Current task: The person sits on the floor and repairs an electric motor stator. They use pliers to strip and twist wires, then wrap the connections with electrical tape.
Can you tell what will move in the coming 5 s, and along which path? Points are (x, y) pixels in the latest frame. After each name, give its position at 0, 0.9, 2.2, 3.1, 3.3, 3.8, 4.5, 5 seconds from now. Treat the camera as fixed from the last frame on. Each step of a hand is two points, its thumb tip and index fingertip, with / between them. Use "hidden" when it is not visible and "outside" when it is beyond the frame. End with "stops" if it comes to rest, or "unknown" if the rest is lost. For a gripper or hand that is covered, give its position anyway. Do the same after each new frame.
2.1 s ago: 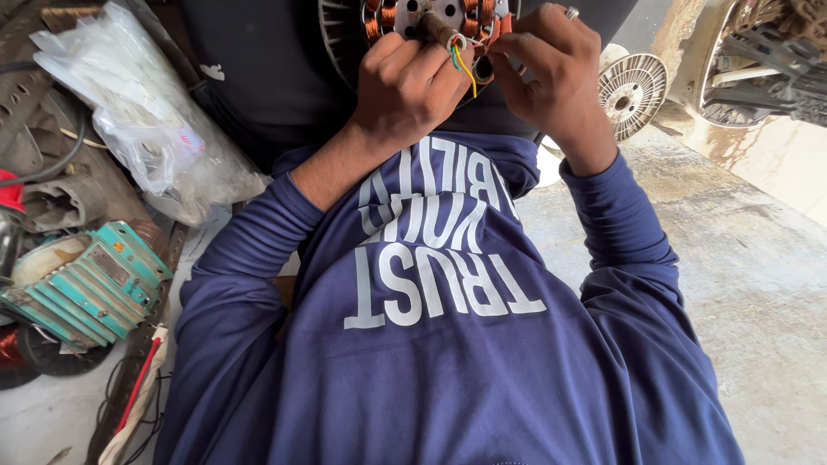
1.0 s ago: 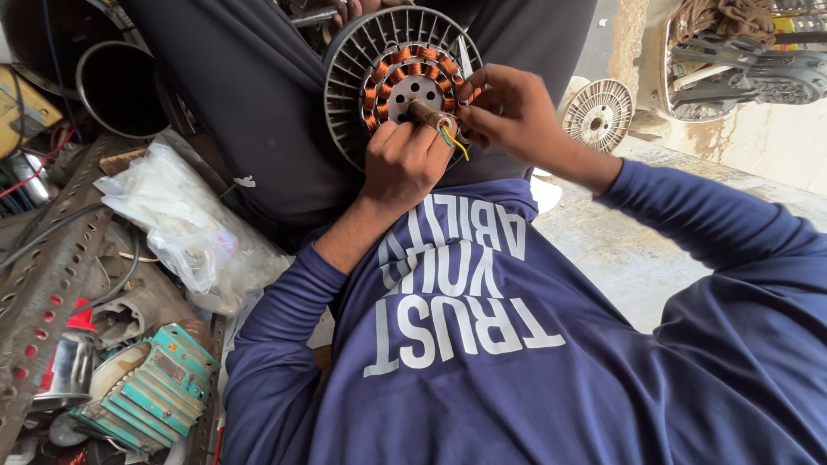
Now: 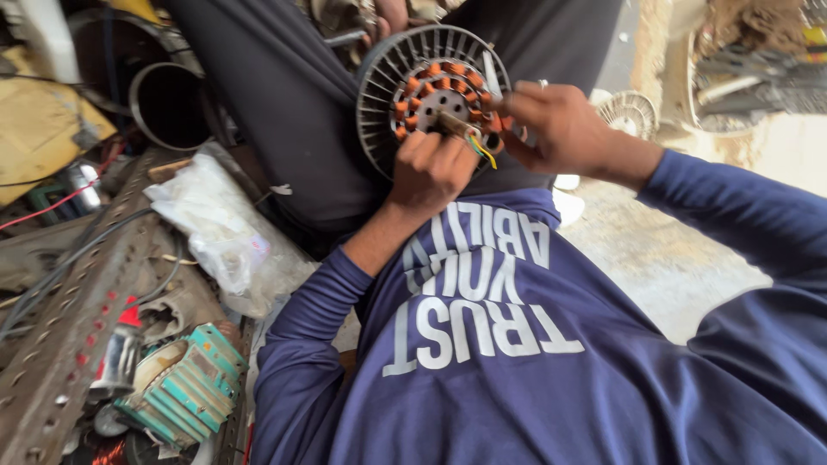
copper-wound motor stator: (443, 107) (449, 107) (455, 110) (456, 123) (456, 119) (458, 118) (458, 112) (458, 110)
left hand: (470, 136)/(457, 153) (481, 140)/(472, 147) (478, 153)/(471, 161) (482, 148)/(480, 147) (480, 147)/(481, 140) (484, 145)/(479, 144) (484, 137)/(480, 137) (487, 137)/(478, 139)
right hand: (502, 130)/(487, 113) (506, 128)/(498, 120) (507, 148)/(504, 133) (504, 154)/(508, 145) (491, 143)/(495, 157) (507, 151)/(503, 150) (503, 141)/(501, 148) (507, 140)/(507, 142)

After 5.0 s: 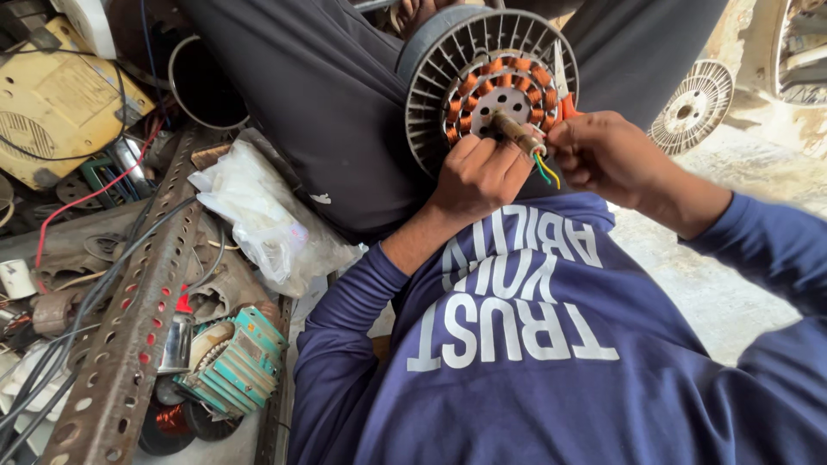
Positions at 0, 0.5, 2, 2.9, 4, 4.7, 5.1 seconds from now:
left hand: (530, 139)/(520, 140) (528, 140)/(520, 138) (524, 151)/(528, 134) (519, 147)/(522, 135) (515, 152)/(515, 142) (522, 147)/(519, 144) (502, 154)/(503, 149)
right hand: (551, 139)/(551, 140) (547, 134)/(546, 143) (548, 143)/(543, 129) (542, 144)/(544, 135) (542, 148)/(545, 142) (530, 147)/(537, 140) (529, 167)/(543, 157)

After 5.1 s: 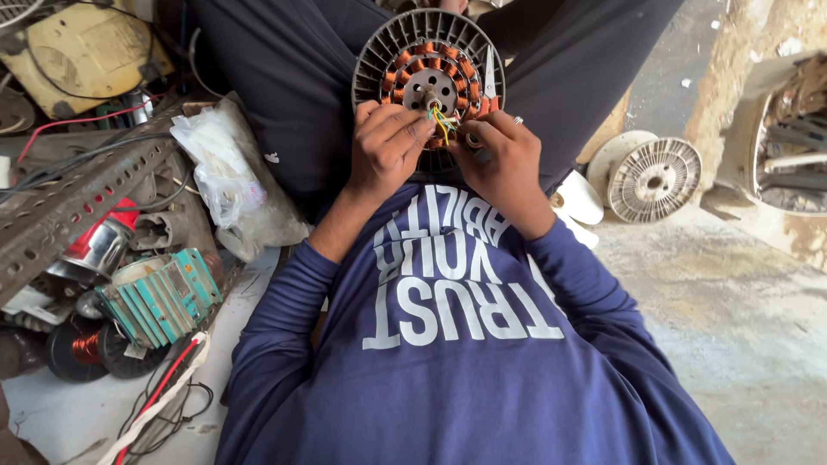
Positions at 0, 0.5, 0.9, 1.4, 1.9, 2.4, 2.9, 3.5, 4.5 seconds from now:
left hand: (431, 123)/(431, 117) (429, 120)/(432, 112) (420, 115)/(425, 104) (415, 113)/(418, 106) (417, 112)/(418, 109) (411, 109)/(415, 105) (412, 110)/(415, 106) (419, 117)/(426, 107) (429, 118)/(435, 110)
right hand: (455, 141)/(464, 130) (429, 149)/(435, 137) (453, 121)/(452, 107) (447, 123)/(452, 112) (438, 129)/(443, 114) (443, 128)/(449, 114) stops

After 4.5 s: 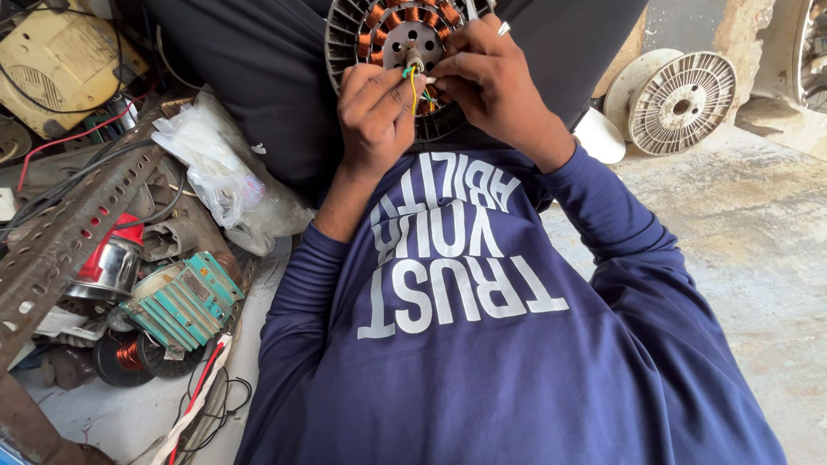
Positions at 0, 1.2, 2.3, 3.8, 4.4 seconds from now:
copper-wound motor stator: (411, 43) (422, 42) (432, 45) (428, 46) (438, 31)
left hand: (418, 83)/(423, 73) (422, 80)/(430, 70) (409, 65)/(414, 35) (427, 75)/(428, 68) (432, 66)/(433, 63)
right hand: (441, 87)/(440, 73) (435, 90)/(440, 74) (447, 94)/(457, 84) (439, 78)/(445, 67) (438, 80)/(447, 66)

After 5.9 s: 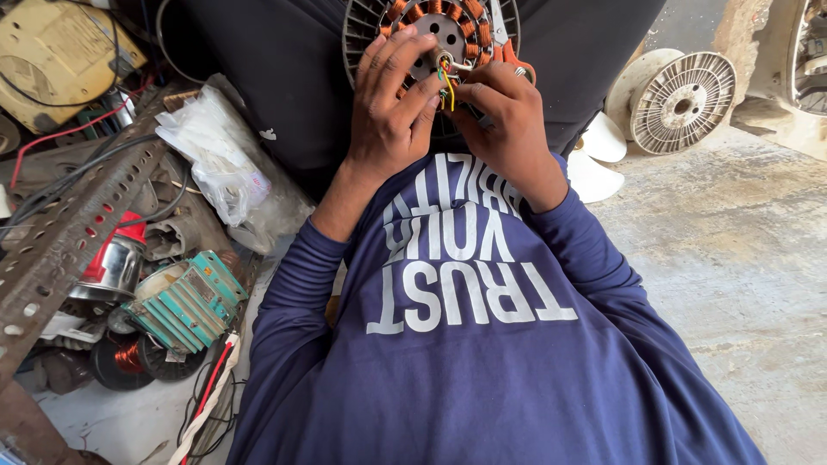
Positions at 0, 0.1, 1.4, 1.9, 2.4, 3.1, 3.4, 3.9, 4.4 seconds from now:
copper-wound motor stator: (437, 35) (438, 36) (434, 71) (432, 89) stops
orange-handled scissors: (504, 49) (504, 49) (504, 49) (504, 49) (504, 49) (504, 49) (491, 80) (506, 88) outside
left hand: (436, 92)/(440, 77) (436, 91)/(441, 78) (423, 112)/(434, 101) (385, 87)/(390, 73) outside outside outside outside outside

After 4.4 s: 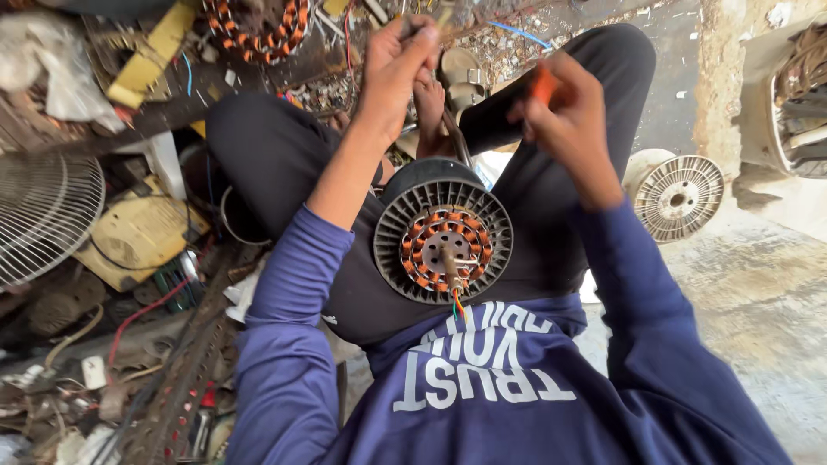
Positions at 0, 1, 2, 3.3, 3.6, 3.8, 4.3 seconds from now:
orange-handled scissors: (541, 83) (452, 68) (449, 53) hidden hidden hidden hidden
yellowish insulation sleeve: (442, 18) (437, 12) hidden (403, 137) (419, 292) (471, 362) (483, 319)
left hand: (433, 34)/(441, 36) (429, 17)/(436, 26) (429, 8)/(428, 17) (387, 122)/(392, 120) (396, 284)/(404, 285) (451, 349)/(453, 349) (486, 322)/(476, 313)
right hand: (522, 107)/(522, 72) (445, 84)/(457, 69) (450, 63)/(461, 47) (546, 21)/(559, 4) (540, 318)/(554, 295) (473, 370)/(483, 363) (490, 315)/(495, 313)

